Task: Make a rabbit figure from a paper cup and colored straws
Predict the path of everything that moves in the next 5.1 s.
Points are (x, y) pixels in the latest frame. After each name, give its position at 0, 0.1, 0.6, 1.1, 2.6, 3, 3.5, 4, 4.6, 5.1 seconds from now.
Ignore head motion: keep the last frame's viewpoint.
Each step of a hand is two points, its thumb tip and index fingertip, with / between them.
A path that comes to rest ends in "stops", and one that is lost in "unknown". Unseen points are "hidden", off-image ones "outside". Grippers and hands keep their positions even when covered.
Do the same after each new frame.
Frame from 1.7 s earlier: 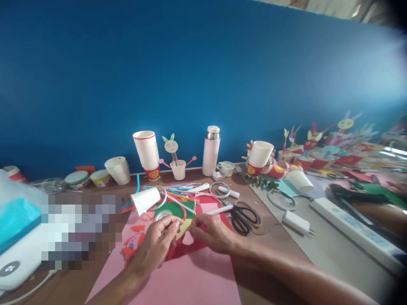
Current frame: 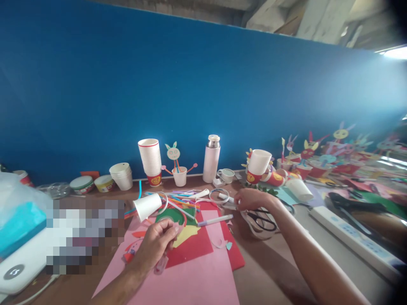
black-handled scissors: (256, 216) (257, 216) (203, 234) (184, 233) (187, 230) (183, 240) stops
small pink paper cutout: (177, 225) (177, 226) (184, 222) (169, 212) (165, 211) (166, 217) (170, 220) stops
left hand: (181, 225)/(176, 240) (180, 224)/(176, 239) (184, 222)/(186, 230) (171, 212)/(172, 220) (170, 212)/(166, 219) (171, 218)/(170, 220) (173, 221)/(173, 221) stops
right hand: (241, 208)/(238, 209) (243, 208)/(240, 210) (196, 216)/(192, 221) (186, 224)/(181, 230) (183, 244)/(183, 235) (176, 256)/(175, 240) (175, 256)/(176, 240) (175, 255)/(175, 240) (174, 256)/(173, 238) (175, 252)/(174, 238)

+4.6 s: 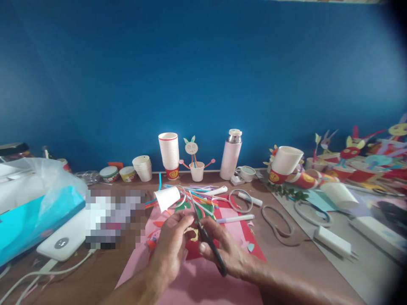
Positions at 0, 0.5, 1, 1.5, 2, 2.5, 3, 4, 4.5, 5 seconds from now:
left hand: (195, 215)/(197, 215) (195, 215)/(197, 215) (194, 216)/(197, 215) (195, 216)/(196, 215) (194, 217)/(195, 217) (195, 218)/(195, 220) stops
right hand: (198, 250)/(195, 232) (199, 247)/(196, 232) (200, 249)/(198, 236) (200, 249)/(199, 238) (201, 250)/(201, 239) (202, 253)/(202, 239) stops

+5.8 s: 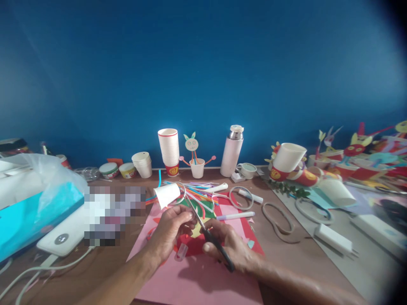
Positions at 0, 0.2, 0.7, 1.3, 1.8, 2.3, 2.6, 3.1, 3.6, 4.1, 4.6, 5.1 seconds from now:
right hand: (202, 248)/(204, 237) (204, 248)/(204, 237) (204, 248)/(202, 234) (203, 251)/(201, 236) (203, 250)/(202, 237) (206, 245)/(203, 233) (207, 248)/(204, 237) (211, 248)/(202, 239) (208, 252)/(201, 240) (208, 252)/(201, 239) (208, 250)/(204, 237) (207, 254)/(204, 238)

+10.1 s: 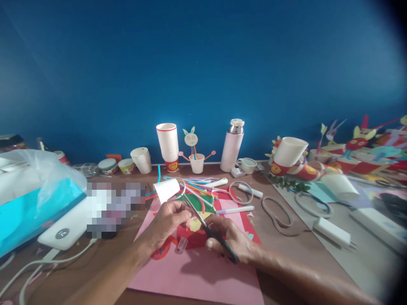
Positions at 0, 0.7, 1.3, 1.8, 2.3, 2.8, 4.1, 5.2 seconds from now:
left hand: (193, 214)/(193, 217) (192, 213)/(189, 212) (191, 209)/(190, 212) (191, 209)/(189, 208) (193, 209)/(192, 208) (194, 209)/(193, 210) stops
right hand: (205, 247)/(204, 233) (206, 240)/(205, 228) (206, 239)/(205, 227) (205, 243)/(203, 228) stops

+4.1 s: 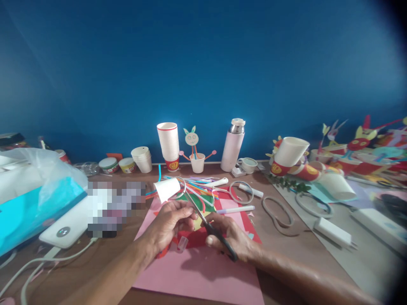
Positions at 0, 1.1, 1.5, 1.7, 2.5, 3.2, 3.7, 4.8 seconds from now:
left hand: (195, 209)/(194, 211) (194, 211)/(194, 212) (194, 212)/(193, 213) (194, 213)/(192, 213) (193, 213)/(194, 213) (193, 214)/(194, 213) (193, 217)/(193, 216) (194, 214)/(194, 216)

